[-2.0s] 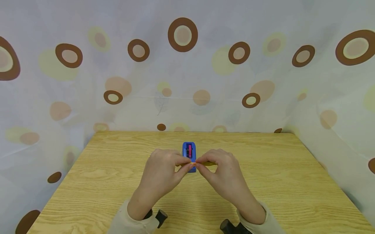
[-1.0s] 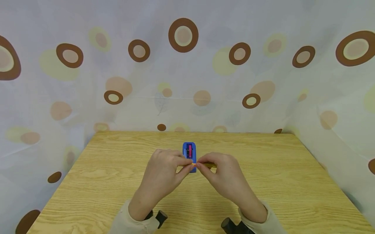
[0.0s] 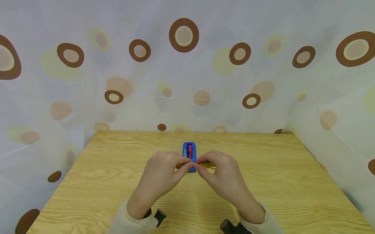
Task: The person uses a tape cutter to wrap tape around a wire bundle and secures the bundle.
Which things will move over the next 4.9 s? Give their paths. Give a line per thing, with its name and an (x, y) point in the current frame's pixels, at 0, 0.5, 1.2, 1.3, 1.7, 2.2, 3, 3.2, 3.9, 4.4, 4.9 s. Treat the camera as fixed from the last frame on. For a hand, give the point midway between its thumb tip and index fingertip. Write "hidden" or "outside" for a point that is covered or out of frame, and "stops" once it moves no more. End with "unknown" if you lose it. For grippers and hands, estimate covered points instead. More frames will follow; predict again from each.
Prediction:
left hand: (197, 163) (197, 164) (199, 164) (199, 165) (199, 164) (198, 165) (198, 166) (197, 166) (195, 167) (193, 168) (191, 169)
right hand: (199, 164) (199, 163) (200, 164) (200, 164) (199, 164) (200, 165) (200, 167) (201, 167) (205, 168) (206, 168) (208, 170)

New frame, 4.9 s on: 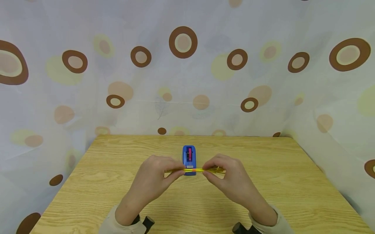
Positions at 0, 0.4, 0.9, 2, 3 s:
gold wire bundle with pink tape: (194, 170) (193, 172) (192, 175) (190, 186) hidden
left hand: (190, 170) (189, 171) (188, 174) (187, 184) unknown
right hand: (206, 170) (206, 172) (203, 173) (201, 184) unknown

